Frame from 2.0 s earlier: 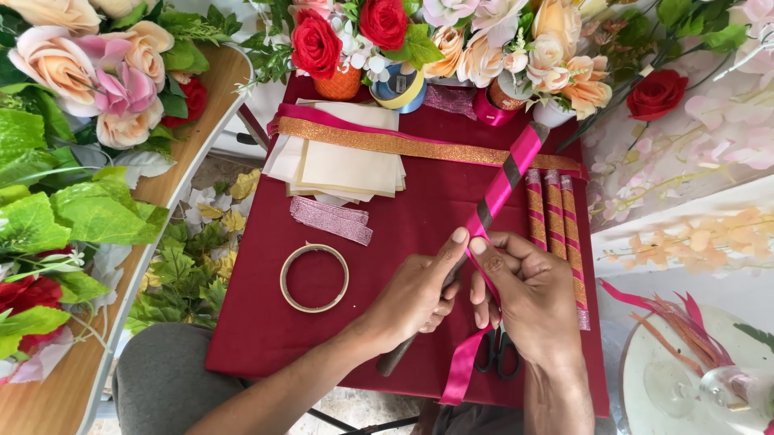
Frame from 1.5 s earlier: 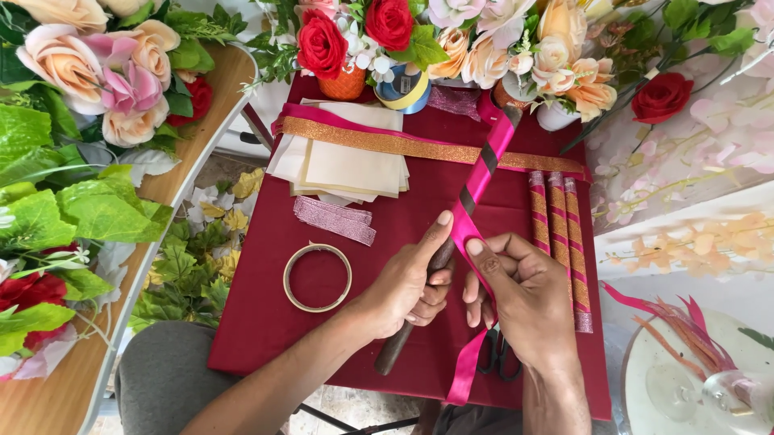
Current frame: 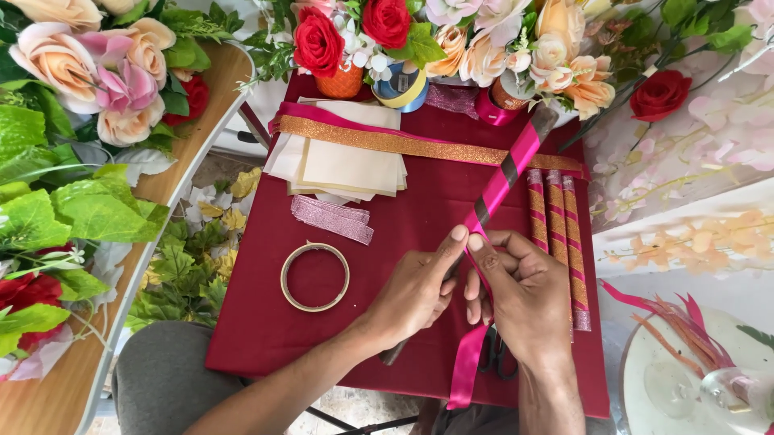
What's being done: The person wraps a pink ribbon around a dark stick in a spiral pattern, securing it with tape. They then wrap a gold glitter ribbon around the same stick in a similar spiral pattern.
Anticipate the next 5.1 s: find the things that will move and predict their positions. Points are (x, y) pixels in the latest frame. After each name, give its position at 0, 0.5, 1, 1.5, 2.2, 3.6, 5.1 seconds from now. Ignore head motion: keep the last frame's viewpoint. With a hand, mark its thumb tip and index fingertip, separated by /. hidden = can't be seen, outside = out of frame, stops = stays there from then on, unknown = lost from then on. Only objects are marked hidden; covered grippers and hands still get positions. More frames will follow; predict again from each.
dark brown stick: (469, 234) (454, 228) (458, 233) (461, 240) (477, 226) (471, 224) (468, 199)
pink satin ribbon: (478, 222) (463, 216) (466, 221) (467, 229) (487, 210) (480, 206) (475, 184)
left hand: (461, 229)/(439, 292) (445, 210)/(427, 273) (448, 214)/(430, 281) (453, 224)/(424, 288) (460, 226)/(439, 292) (452, 219)/(427, 287) (443, 206)/(428, 274)
right hand: (477, 244)/(464, 251) (468, 241)/(466, 263) (467, 245)/(468, 270) (464, 254)/(448, 265) (472, 239)/(468, 248) (466, 250)/(455, 265) (469, 240)/(467, 262)

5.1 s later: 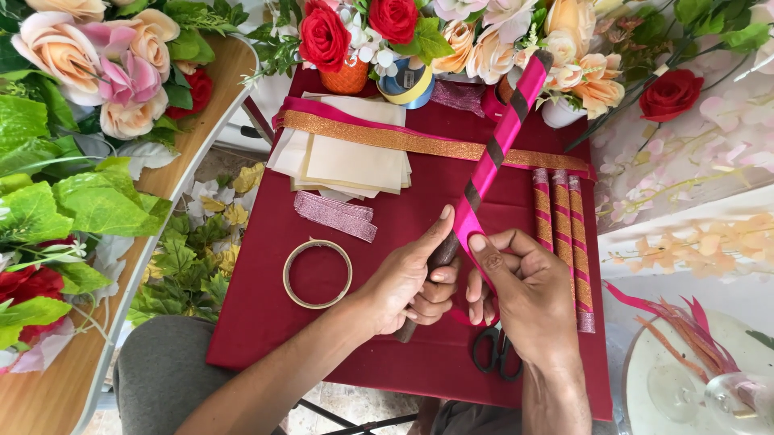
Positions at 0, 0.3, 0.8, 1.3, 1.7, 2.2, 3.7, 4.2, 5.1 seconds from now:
dark brown stick: (474, 198) (475, 202) (484, 210) (496, 202) (480, 185) (483, 188) (482, 170) (488, 174) (508, 177)
pink satin ribbon: (481, 182) (485, 184) (495, 192) (503, 187) (484, 176) (488, 178) (482, 170) (487, 177) (513, 170)
left hand: (449, 205)/(432, 274) (450, 208)/(430, 278) (453, 221)/(426, 288) (464, 225)/(450, 291) (447, 209)/(431, 274) (451, 211)/(434, 278) (445, 207)/(429, 273) (453, 210)/(438, 285) (460, 222)/(443, 286)
right hand: (474, 240)/(472, 261) (472, 242)/(471, 265) (469, 253)/(450, 253) (479, 238)/(468, 248) (475, 241)/(473, 260) (472, 241)/(472, 266) (473, 241)/(471, 263) (470, 243)/(470, 268) (475, 241)/(469, 249)

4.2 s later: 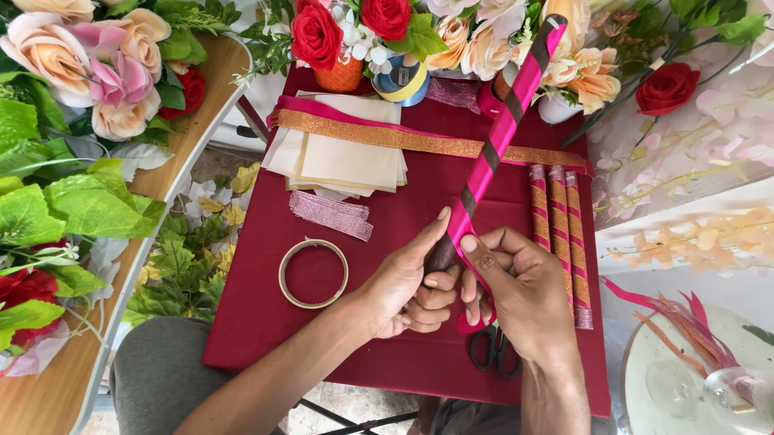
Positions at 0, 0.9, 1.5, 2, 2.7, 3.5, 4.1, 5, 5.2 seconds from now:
dark brown stick: (483, 170) (503, 174) (478, 159) (487, 162) (507, 154) (476, 145) (487, 151) (500, 149) (489, 146)
pink satin ribbon: (481, 174) (508, 167) (475, 165) (483, 170) (509, 149) (478, 139) (489, 145) (500, 149) (489, 146)
left hand: (447, 208)/(433, 283) (455, 219)/(438, 284) (438, 205)/(423, 272) (445, 206)/(427, 279) (452, 211)/(441, 288) (433, 207)/(425, 272) (441, 207)/(421, 277) (455, 213)/(460, 290) (441, 210)/(453, 288)
right hand: (465, 240)/(465, 266) (470, 238)/(464, 246) (461, 237)/(460, 258) (462, 240)/(461, 263) (464, 243)/(459, 253) (459, 238)/(456, 254) (459, 240)/(459, 263) (463, 235)/(454, 234) (454, 238)/(448, 234)

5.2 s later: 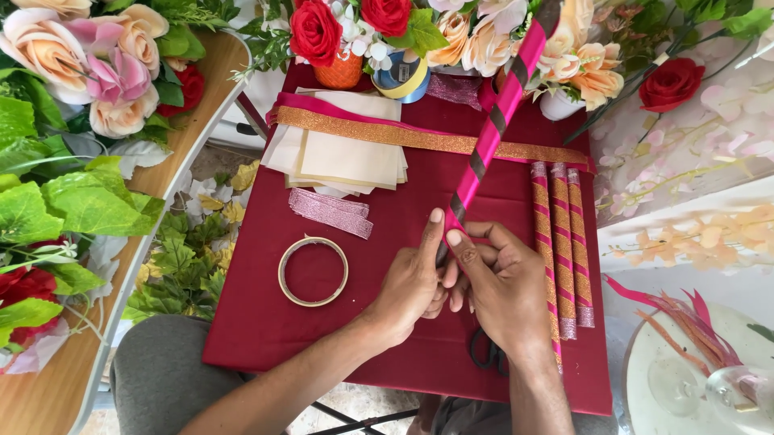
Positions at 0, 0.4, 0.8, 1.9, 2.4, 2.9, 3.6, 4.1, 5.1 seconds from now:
dark brown stick: (489, 141) (472, 138) (486, 145) (479, 138) (468, 141) (486, 146) (413, 152) (381, 132) (359, 151)
pink satin ribbon: (489, 141) (473, 134) (487, 142) (479, 138) (469, 137) (486, 146) (415, 166) (390, 150) (359, 148)
left hand: (440, 207)/(452, 285) (430, 203)/(439, 284) (442, 201)/(442, 289) (432, 211)/(441, 284) (427, 196)/(433, 276) (438, 201)/(422, 278) (444, 264)/(443, 270) (433, 216)/(437, 216) (456, 232)/(460, 217)
right hand: (453, 234)/(447, 231) (453, 236)/(452, 255) (455, 240)/(456, 240) (447, 237)/(444, 243) (451, 235)/(448, 248) (455, 246)/(440, 245) (442, 276)/(437, 288) (501, 223)/(464, 235) (479, 214)/(470, 225)

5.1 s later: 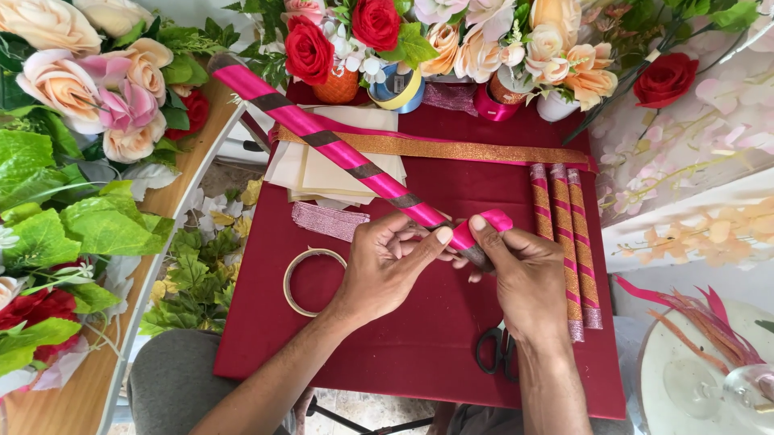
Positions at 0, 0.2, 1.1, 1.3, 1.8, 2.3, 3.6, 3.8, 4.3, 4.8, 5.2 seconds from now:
dark brown stick: (353, 163) (358, 166) (349, 197) (347, 198) (345, 198) (341, 201) (338, 213) (336, 214) (338, 219) (349, 226) (336, 226)
pink satin ribbon: (353, 161) (355, 162) (343, 193) (342, 197) (339, 196) (339, 200) (338, 213) (336, 214) (338, 219) (345, 225) (336, 226)
left hand: (450, 238)/(455, 222) (452, 239)/(458, 222) (427, 218)/(431, 224) (430, 218)/(436, 221) (428, 217)/(433, 221) (431, 219)/(436, 220) (436, 227)/(441, 227) (436, 230)/(442, 229) (439, 235)/(445, 229) (450, 229)/(444, 240) (442, 238)/(444, 237)
right hand: (474, 219)/(466, 230) (473, 221)/(466, 239) (470, 227)/(465, 236) (470, 230)/(467, 238) (469, 221)/(468, 233) (469, 220)/(466, 244) (480, 224)/(477, 234) (477, 225)/(475, 233) (480, 231)/(471, 242) (485, 231)/(481, 233) (478, 236)/(475, 232)

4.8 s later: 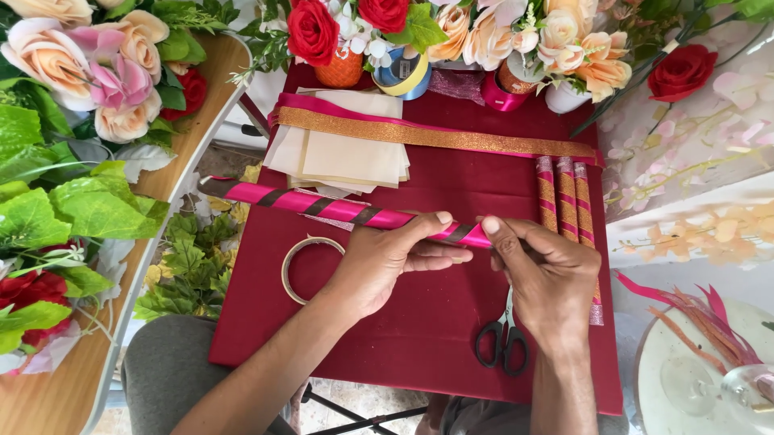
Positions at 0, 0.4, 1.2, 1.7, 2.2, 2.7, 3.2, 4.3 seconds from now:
dark brown stick: (351, 213) (337, 213) (331, 215) (325, 216) (336, 217) (329, 225) (379, 245) (313, 217)
pink satin ribbon: (346, 211) (337, 213) (336, 216) (331, 218) (336, 217) (329, 225) (386, 247) (299, 212)
small piece of clear tape: hidden hidden hidden hidden hidden hidden outside (591, 346)
left hand: (455, 219)/(448, 230) (446, 228)/(448, 227) (469, 252)/(464, 218) (470, 254)/(461, 222) (466, 254)/(460, 228) (463, 264)/(459, 239) (464, 278)/(460, 258) (478, 283)/(471, 260)
right hand: (491, 222)/(486, 224) (483, 227)/(479, 222) (479, 238)/(480, 221) (478, 236)/(473, 224) (493, 239)/(475, 227) outside outside (607, 353)/(606, 350)

